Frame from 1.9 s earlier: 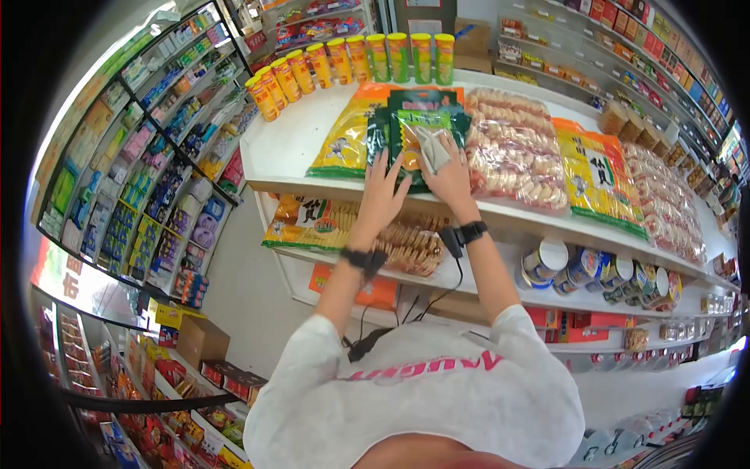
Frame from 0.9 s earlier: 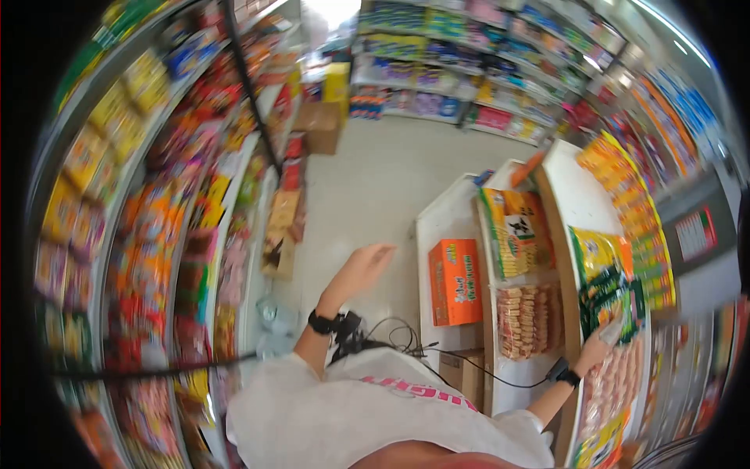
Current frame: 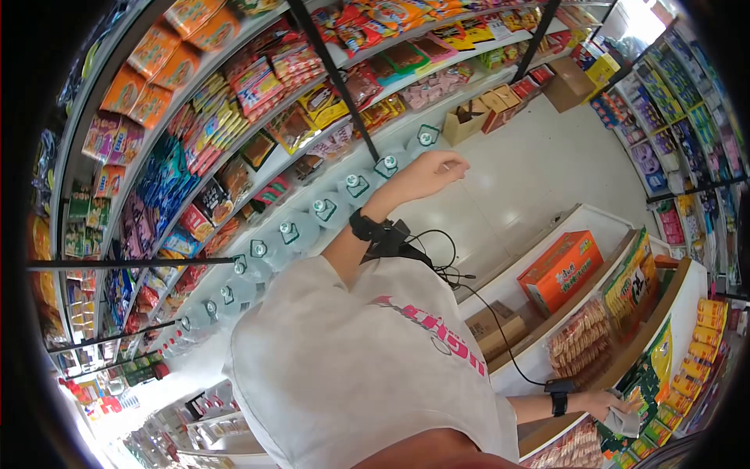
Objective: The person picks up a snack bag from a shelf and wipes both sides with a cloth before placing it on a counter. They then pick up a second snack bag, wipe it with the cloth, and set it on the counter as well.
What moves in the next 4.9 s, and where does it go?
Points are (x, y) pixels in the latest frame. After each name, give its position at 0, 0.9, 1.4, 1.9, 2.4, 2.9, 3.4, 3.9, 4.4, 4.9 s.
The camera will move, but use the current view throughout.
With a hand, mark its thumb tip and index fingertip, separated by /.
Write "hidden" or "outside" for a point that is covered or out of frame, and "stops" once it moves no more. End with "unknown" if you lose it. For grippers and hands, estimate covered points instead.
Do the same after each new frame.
light grey cloth: (622, 421) (387, 217) (323, 232) (288, 204) (280, 179) (277, 177) (307, 196) (273, 231) (286, 233) (233, 188)
green snack bag with orange window: (258, 148) (258, 148) (258, 148) (258, 148) (269, 152) (258, 151) (267, 170) (233, 167) (216, 158) (202, 164)
left hand: (462, 169)/(466, 170) (274, 165)/(284, 171) (267, 193)/(271, 195) (270, 156)/(259, 148) (271, 160)/(265, 150) (260, 171)/(265, 162) (253, 185)/(255, 167) (237, 184)/(255, 169) (220, 159)/(238, 151) (211, 154)/(236, 150)
right hand: (633, 406)/(639, 407) (382, 217)/(397, 217) (313, 236)/(324, 233) (280, 205)/(287, 208) (271, 177)/(274, 181) (279, 174)/(277, 177) (293, 199)/(298, 192) (263, 212)/(278, 205) (271, 219)/(284, 218) (227, 198)/(233, 167)

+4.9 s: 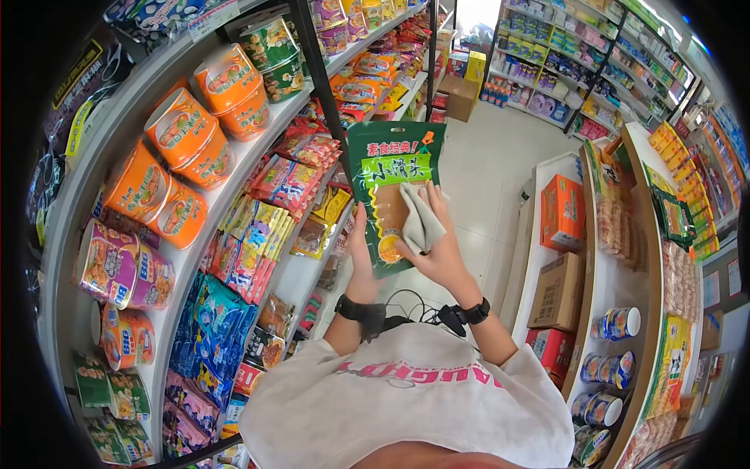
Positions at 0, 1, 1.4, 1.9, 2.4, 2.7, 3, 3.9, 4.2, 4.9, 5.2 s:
light grey cloth: (421, 217) (422, 231) (436, 178) (420, 193) (418, 200) (356, 257) (377, 243) (551, 294) (564, 289) (526, 283) (532, 240)
green snack bag with orange window: (394, 193) (424, 182) (478, 211) (458, 232) (408, 252) (355, 223) (374, 221) (521, 261) (548, 259) (545, 241) (507, 228)
left hand: (361, 205)/(392, 190) (386, 212)/(409, 199) (426, 233)/(435, 224) (426, 241)/(436, 232) (385, 238)/(402, 233) (337, 241)/(364, 232) (351, 239)/(379, 231) (488, 264)/(491, 258) (516, 278)/(490, 252) (511, 240)/(530, 237) (469, 219)/(489, 212)
right hand: (404, 240)/(419, 192) (414, 247)/(416, 209) (431, 191)/(434, 153) (421, 199)/(416, 171) (418, 215)/(421, 192) (355, 278)/(350, 248) (372, 263)/(368, 236) (544, 292)/(537, 278) (549, 297)/(550, 284) (519, 295)/(529, 268) (525, 245)/(526, 227)

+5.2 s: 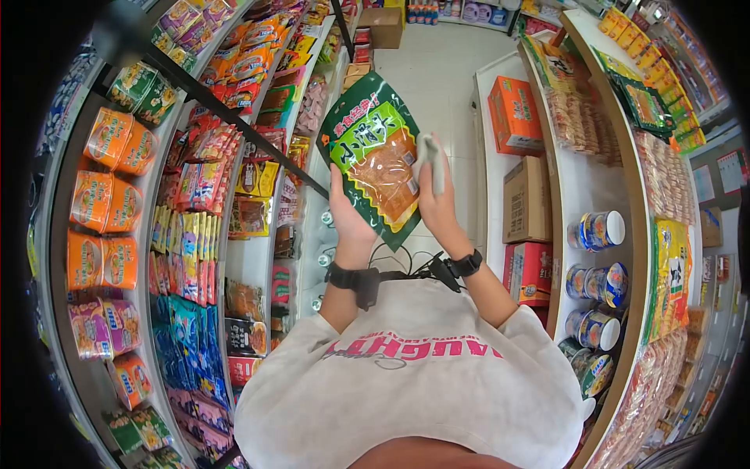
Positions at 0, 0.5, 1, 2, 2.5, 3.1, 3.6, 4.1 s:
light grey cloth: (429, 162) (381, 148) (304, 122) (528, 97) (547, 93) (385, 47) (399, 47) (503, 45)
green snack bag with orange window: (375, 161) (281, 164) (307, 169) (482, 134) (486, 87) (391, 40) (398, 38) (458, 37)
left hand: (336, 164)/(362, 146) (257, 169)/(282, 152) (303, 159)/(305, 138) (461, 117)/(453, 107) (461, 84)/(465, 83) (364, 47)/(389, 46) (374, 44)/(397, 40) (428, 18)/(445, 21)
right hand: (418, 171)/(419, 147) (364, 160)/(368, 153) (297, 129)/(296, 113) (535, 92)/(515, 89) (533, 89)/(533, 82) (379, 62)/(378, 36) (398, 58)/(403, 37) (496, 41)/(494, 38)

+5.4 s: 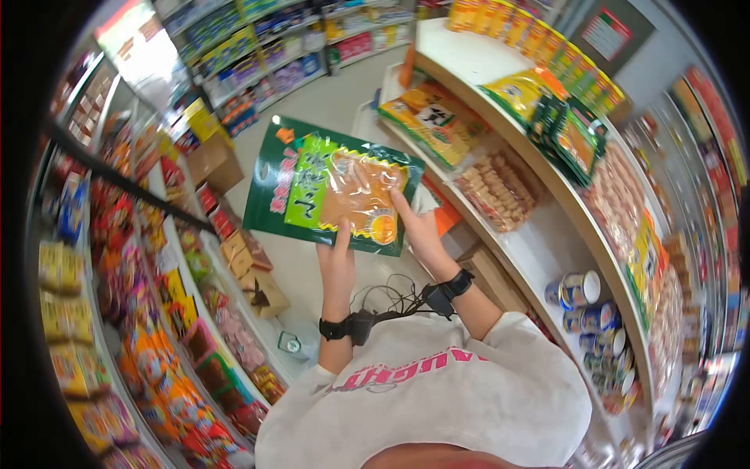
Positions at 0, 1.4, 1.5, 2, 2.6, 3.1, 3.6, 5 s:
light grey cloth: (422, 202) (541, 195) (541, 218) (526, 237) (521, 210) (645, 211) (629, 218) (629, 218)
green snack bag with orange window: (334, 188) (519, 159) (518, 165) (489, 190) (490, 171) (450, 161) (430, 161) (436, 154)
left hand: (337, 222)/(331, 206) (506, 154)/(498, 146) (500, 157)/(495, 150) (471, 179)/(465, 176) (457, 176)/(459, 170) (419, 156)/(427, 151) (398, 171)/(408, 165) (413, 161)/(418, 156)
right hand: (393, 196)/(391, 183) (550, 181)/(544, 165) (543, 183)/(527, 171) (526, 203)/(508, 191) (532, 208)/(527, 190) (636, 204)/(652, 214) (555, 160)/(576, 142) (558, 157)/(587, 145)

